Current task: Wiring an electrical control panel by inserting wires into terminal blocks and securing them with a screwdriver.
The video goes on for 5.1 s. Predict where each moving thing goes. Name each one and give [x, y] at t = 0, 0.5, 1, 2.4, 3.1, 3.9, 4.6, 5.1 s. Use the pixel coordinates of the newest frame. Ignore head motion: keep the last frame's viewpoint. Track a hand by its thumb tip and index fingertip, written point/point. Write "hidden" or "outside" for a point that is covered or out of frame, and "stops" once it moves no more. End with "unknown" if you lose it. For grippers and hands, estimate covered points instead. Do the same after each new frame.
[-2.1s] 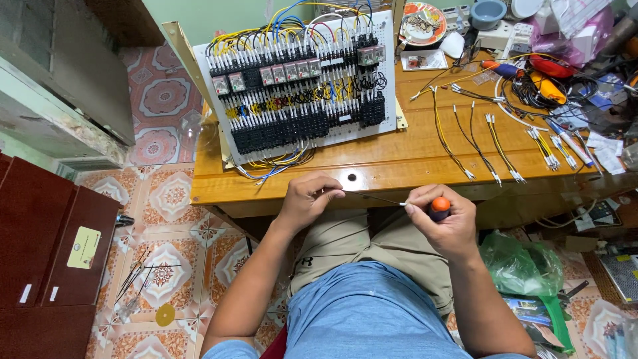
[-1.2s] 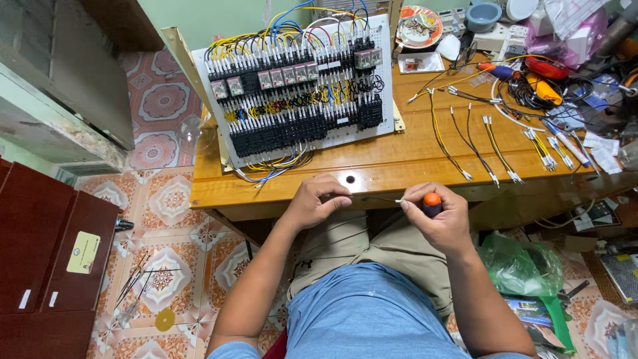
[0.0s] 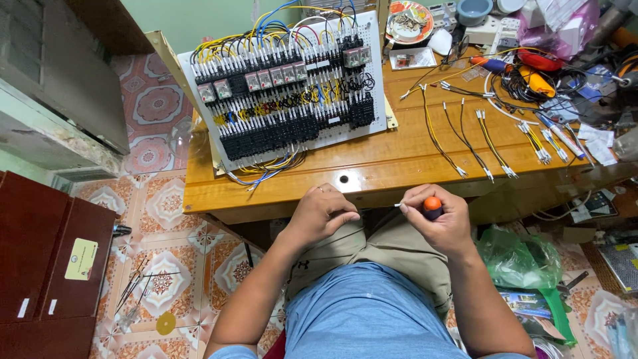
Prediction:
orange and blue screwdriver: [432, 207] [426, 212] [409, 220] [470, 229] [542, 210] [545, 165] [535, 168] [539, 160]
black wire with white ferrules: [373, 208] [376, 214] [376, 221] [428, 218] [468, 178] [507, 142] [498, 143] [495, 144]
left hand: [359, 215]/[357, 213] [371, 218]/[369, 215] [370, 221]/[365, 224] [401, 206]/[391, 201] [370, 165]/[370, 159] [381, 166]/[378, 164] [379, 168]/[377, 166] [372, 168]/[369, 170]
right hand: [400, 207]/[405, 204] [395, 214]/[400, 211] [390, 221]/[389, 221] [454, 232]/[453, 229] [515, 202]/[517, 206] [523, 164]/[527, 163] [512, 169]/[519, 166] [517, 156]/[523, 162]

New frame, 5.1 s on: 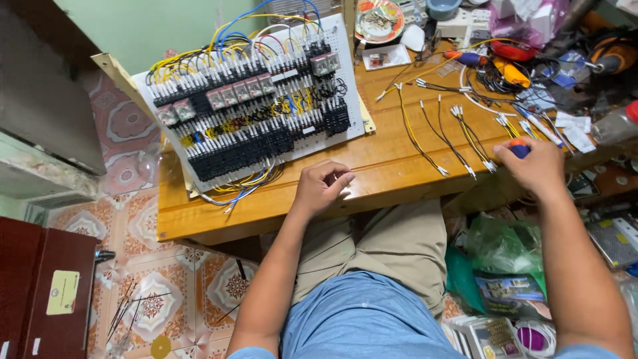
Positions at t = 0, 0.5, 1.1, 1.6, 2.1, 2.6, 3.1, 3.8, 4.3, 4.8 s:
orange and blue screwdriver: [518, 150] [492, 126] [487, 123] [506, 118] [496, 122] [486, 123] [493, 125] [468, 186] [398, 190] [309, 176]
left hand: [352, 175]/[349, 176] [352, 175]/[350, 176] [350, 175]/[348, 175] [351, 175]/[349, 176] [352, 176]/[350, 176] [353, 176]/[352, 177] [350, 176]/[347, 178] [262, 178]/[258, 173] [263, 176]/[256, 170] [262, 176]/[260, 179]
right hand: [497, 147]/[503, 153] [471, 136]/[485, 138] [474, 137]/[487, 140] [486, 132]/[492, 130] [477, 137]/[480, 134] [469, 137]/[474, 135] [474, 133]/[479, 131] [457, 201]/[449, 176] [384, 203]/[382, 182] [301, 185]/[307, 181]

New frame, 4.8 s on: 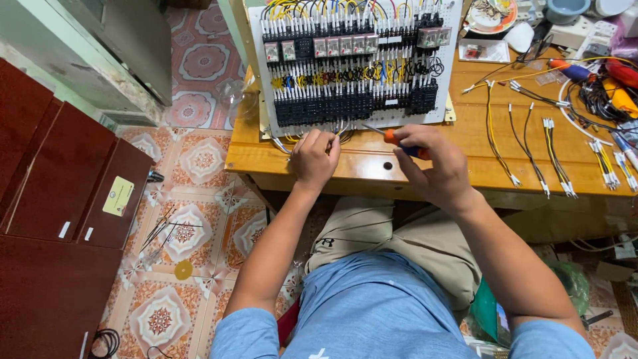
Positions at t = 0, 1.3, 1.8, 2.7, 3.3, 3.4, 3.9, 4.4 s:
left hand: [335, 139]/[332, 140] [331, 136]/[333, 131] [333, 140]/[332, 134] [349, 146]/[351, 143] [348, 150]/[348, 145] [349, 150]/[347, 146] [349, 155]/[347, 148] [350, 159]/[346, 151]
right hand: [391, 149]/[401, 146] [336, 154]/[333, 143] [333, 151]/[334, 147] [353, 145]/[337, 133] [350, 150]/[336, 138] [352, 149]/[341, 140] [353, 151]/[334, 134] [341, 151]/[337, 145]

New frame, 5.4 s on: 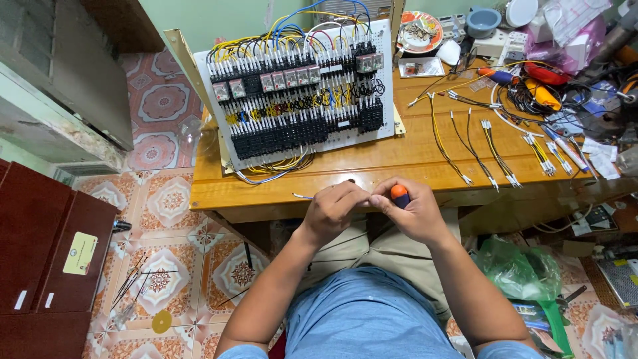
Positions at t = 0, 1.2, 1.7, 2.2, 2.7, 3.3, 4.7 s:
orange and blue screwdriver: [400, 196] [433, 202] [443, 200] [436, 204] [445, 202] [441, 204] [429, 214]
blue wire with white ferrules: [334, 199] [380, 198] [383, 197] [376, 193] [379, 193] [382, 206] [384, 216]
left hand: [366, 198]/[369, 201] [361, 200]/[363, 196] [356, 197]/[359, 194] [345, 187]/[352, 184] [349, 192]/[352, 189] [363, 207]/[362, 205] [375, 218]/[374, 218]
right hand: [371, 198]/[371, 195] [406, 200]/[410, 198] [412, 201]/[418, 199] [405, 203]/[411, 201] [413, 198]/[419, 197] [411, 203]/[415, 202] [401, 217]/[404, 216]

